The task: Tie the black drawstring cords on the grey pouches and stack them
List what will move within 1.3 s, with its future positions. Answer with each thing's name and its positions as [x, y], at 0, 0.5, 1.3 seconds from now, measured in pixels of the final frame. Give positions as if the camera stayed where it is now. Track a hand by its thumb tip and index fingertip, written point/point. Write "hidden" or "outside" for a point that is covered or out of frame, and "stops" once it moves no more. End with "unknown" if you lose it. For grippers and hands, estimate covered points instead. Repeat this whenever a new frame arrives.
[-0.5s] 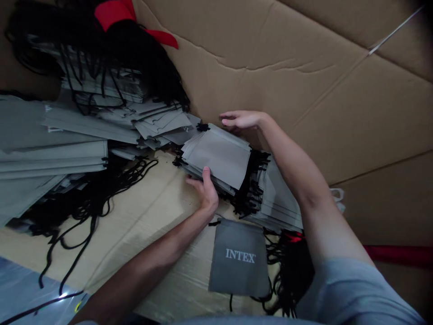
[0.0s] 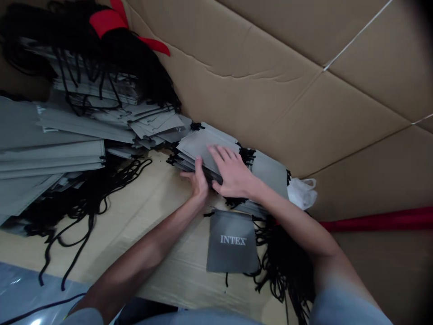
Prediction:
left hand: [198, 160]/[193, 161] [193, 163]/[187, 162] [216, 171]/[208, 159]
right hand: [214, 180]/[207, 148] [209, 169]/[207, 152] [222, 160]/[211, 146]

